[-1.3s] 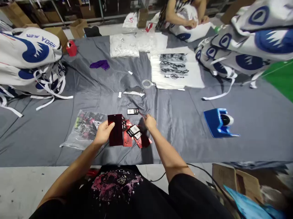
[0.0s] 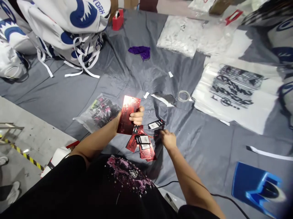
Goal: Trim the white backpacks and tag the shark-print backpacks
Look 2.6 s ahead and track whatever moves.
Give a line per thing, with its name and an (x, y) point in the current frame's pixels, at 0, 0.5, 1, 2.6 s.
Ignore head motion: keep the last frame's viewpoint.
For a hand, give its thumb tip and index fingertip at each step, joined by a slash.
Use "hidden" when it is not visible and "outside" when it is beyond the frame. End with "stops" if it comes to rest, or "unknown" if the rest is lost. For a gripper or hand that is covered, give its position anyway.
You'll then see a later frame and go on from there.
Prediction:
shiny red card tag: (129, 114) (131, 120) (130, 124) (121, 128)
left hand: (140, 107)/(139, 111) (143, 111)/(142, 118) (140, 116)/(140, 123) (124, 118)/(127, 115)
right hand: (162, 133)/(160, 133) (151, 120)/(147, 115) (146, 122)/(140, 120) (138, 126)/(138, 128)

